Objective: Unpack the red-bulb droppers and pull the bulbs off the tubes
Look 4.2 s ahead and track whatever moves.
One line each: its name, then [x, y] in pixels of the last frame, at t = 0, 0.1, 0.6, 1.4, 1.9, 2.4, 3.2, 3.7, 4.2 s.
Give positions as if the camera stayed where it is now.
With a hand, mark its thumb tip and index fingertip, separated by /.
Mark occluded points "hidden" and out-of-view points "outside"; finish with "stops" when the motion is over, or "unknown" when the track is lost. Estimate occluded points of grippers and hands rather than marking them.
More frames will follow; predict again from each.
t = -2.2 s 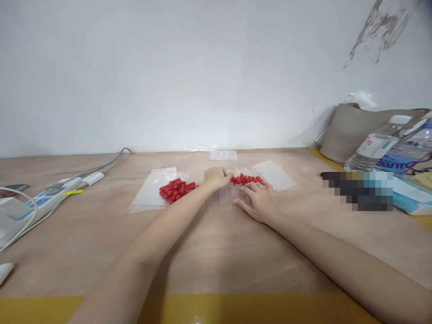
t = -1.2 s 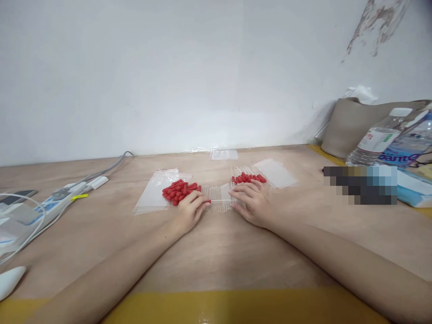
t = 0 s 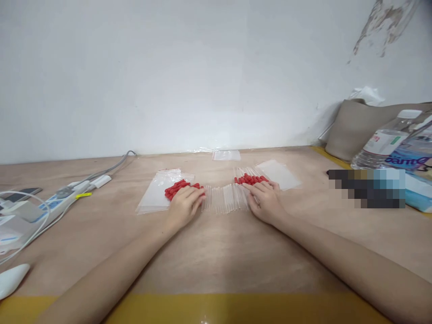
red rubber dropper bulb: [202, 188] [192, 178] [183, 178] hidden hidden hidden hidden hidden hidden
red rubber dropper bulb: hidden hidden hidden hidden hidden [225, 181] [230, 199] [227, 205] hidden
clear dropper tube: hidden hidden hidden hidden hidden [237, 171] [236, 199] [233, 205] [250, 182]
left hand: [202, 196]/[205, 192] [194, 186]/[195, 181] [184, 181]/[181, 175] [216, 185]/[213, 185] [254, 174]/[243, 176] [225, 185]/[221, 185] [228, 202]/[231, 196] [228, 204]/[228, 205] [203, 187]/[208, 185]
right hand: [250, 193]/[244, 188] [252, 190]/[247, 187] [243, 195]/[247, 189] [263, 195]/[261, 192] [258, 188]/[260, 188] [256, 182]/[259, 180] [239, 199]/[237, 200] [239, 207]/[237, 206] [257, 186]/[252, 183]

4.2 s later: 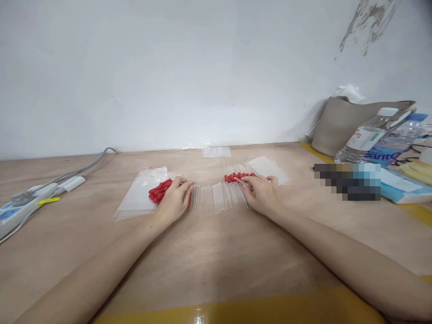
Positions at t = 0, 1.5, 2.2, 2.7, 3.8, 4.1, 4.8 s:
red rubber dropper bulb: hidden hidden [204, 172] [208, 202] [212, 216] [193, 197] [178, 170]
clear dropper tube: hidden hidden [217, 169] [219, 201] [220, 217] [242, 187] hidden
left hand: [191, 188]/[196, 185] [226, 173]/[219, 176] [209, 174]/[207, 172] [210, 203]/[210, 202] [212, 217]/[209, 221] [194, 200]/[194, 207] [178, 174]/[177, 166]
right hand: [247, 184]/[242, 181] [251, 177]/[250, 186] [250, 178]/[249, 173] [222, 205]/[219, 201] [234, 216]/[222, 219] [247, 192]/[240, 191] [250, 190]/[247, 187]

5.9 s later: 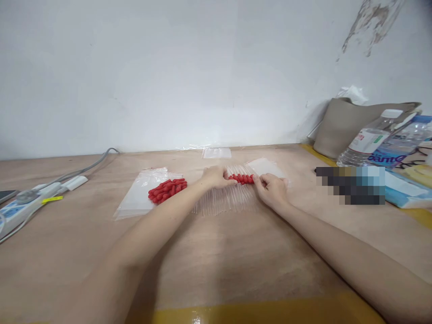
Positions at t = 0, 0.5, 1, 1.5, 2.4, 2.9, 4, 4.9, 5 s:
red rubber dropper bulb: [230, 177] [220, 173] [207, 200] [214, 207] [181, 176] [171, 180] hidden hidden hidden
clear dropper tube: hidden [228, 163] [221, 199] [220, 207] [244, 182] hidden hidden hidden hidden
red rubber dropper bulb: hidden hidden hidden hidden hidden hidden [227, 180] [209, 203] [210, 204]
left hand: [234, 183]/[225, 182] [220, 176]/[215, 180] [201, 203]/[201, 200] [213, 208]/[215, 205] [179, 179]/[183, 178] [179, 183]/[176, 181] [230, 177]/[227, 179] [208, 205]/[212, 201] [210, 207]/[212, 204]
right hand: [255, 176]/[261, 188] [255, 177]/[255, 181] [229, 203]/[227, 194] [225, 206]/[225, 207] [252, 186]/[250, 189] [239, 197]/[242, 194] [253, 177]/[252, 187] [219, 204]/[218, 205] [219, 205]/[220, 209]

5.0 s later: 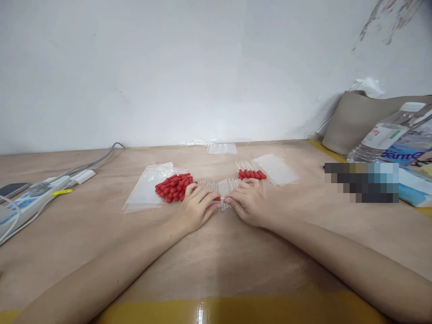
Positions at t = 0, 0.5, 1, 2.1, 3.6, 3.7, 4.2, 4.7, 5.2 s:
red rubber dropper bulb: [217, 199] [216, 208] [216, 208] [162, 168] hidden hidden hidden hidden hidden
clear dropper tube: [224, 199] [222, 208] [223, 209] hidden hidden hidden hidden hidden hidden
red rubber dropper bulb: hidden hidden hidden hidden [258, 164] [255, 165] [229, 191] [226, 199] [227, 202]
clear dropper tube: hidden hidden hidden hidden hidden [243, 163] [218, 194] [221, 199] [222, 203]
left hand: [217, 202]/[219, 199] [216, 209]/[213, 211] [215, 208]/[211, 215] [164, 172]/[161, 168] [203, 189]/[200, 192] [207, 191]/[206, 189] [217, 196]/[218, 192] [218, 200]/[220, 200] [218, 203]/[217, 205]
right hand: [226, 200]/[227, 204] [228, 209]/[230, 210] [235, 210]/[224, 214] [266, 179]/[271, 186] [260, 168]/[257, 166] [257, 169]/[253, 165] [234, 191]/[229, 188] [226, 199]/[226, 200] [233, 200]/[224, 204]

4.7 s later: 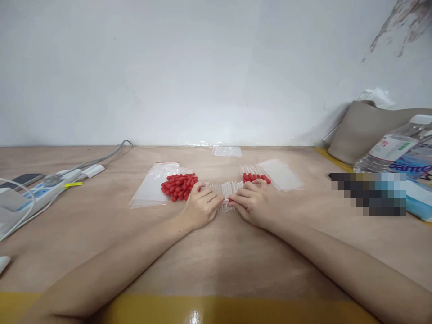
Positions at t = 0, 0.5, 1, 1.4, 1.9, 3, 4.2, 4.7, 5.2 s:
red rubber dropper bulb: [231, 200] [232, 203] [236, 203] [272, 179] [265, 188] [265, 188] [265, 188] hidden hidden
clear dropper tube: [225, 200] [226, 204] [227, 204] [205, 179] hidden hidden hidden hidden hidden
red rubber dropper bulb: hidden hidden hidden hidden hidden [235, 192] [228, 201] [240, 194] [266, 182]
clear dropper tube: hidden hidden hidden hidden hidden [224, 193] [222, 201] [214, 194] [208, 185]
left hand: [223, 201]/[224, 201] [222, 204]/[221, 206] [216, 202]/[215, 206] [199, 190]/[207, 180] [208, 197]/[212, 197] [220, 196]/[224, 190] [218, 201]/[220, 201] [209, 197]/[213, 197] [199, 193]/[209, 182]
right hand: [230, 201]/[230, 202] [237, 202]/[228, 205] [244, 199]/[238, 200] [271, 182]/[270, 179] [265, 179]/[267, 183] [239, 193]/[235, 192] [234, 204]/[226, 203] [245, 199]/[235, 196] [265, 184]/[264, 181]

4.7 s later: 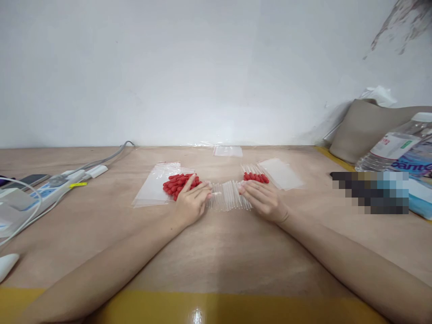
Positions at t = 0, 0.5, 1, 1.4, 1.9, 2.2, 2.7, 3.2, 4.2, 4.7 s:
red rubber dropper bulb: [241, 193] [267, 181] [263, 185] hidden hidden hidden hidden hidden hidden hidden
clear dropper tube: [215, 193] [210, 185] hidden hidden hidden hidden hidden hidden hidden hidden
red rubber dropper bulb: hidden hidden hidden [262, 176] [244, 179] [230, 191] [227, 194] [229, 200] [270, 180] [268, 183]
clear dropper tube: hidden hidden hidden [255, 169] [229, 178] [221, 192] [223, 194] [224, 200] [215, 186] hidden
left hand: [211, 196]/[215, 196] [201, 192]/[210, 181] [213, 198]/[213, 195] [215, 200]/[215, 192] [215, 192]/[220, 180] [220, 193]/[223, 187] [217, 196]/[222, 196] [218, 200]/[219, 201] [209, 190]/[219, 185] [223, 204]/[222, 193]
right hand: [246, 198]/[236, 195] [266, 183]/[265, 181] [267, 177]/[267, 181] [262, 176]/[267, 181] [247, 182]/[245, 180] [234, 192]/[232, 191] [226, 198]/[226, 197] [235, 201]/[227, 199] [268, 182]/[270, 181] [269, 181]/[270, 184]

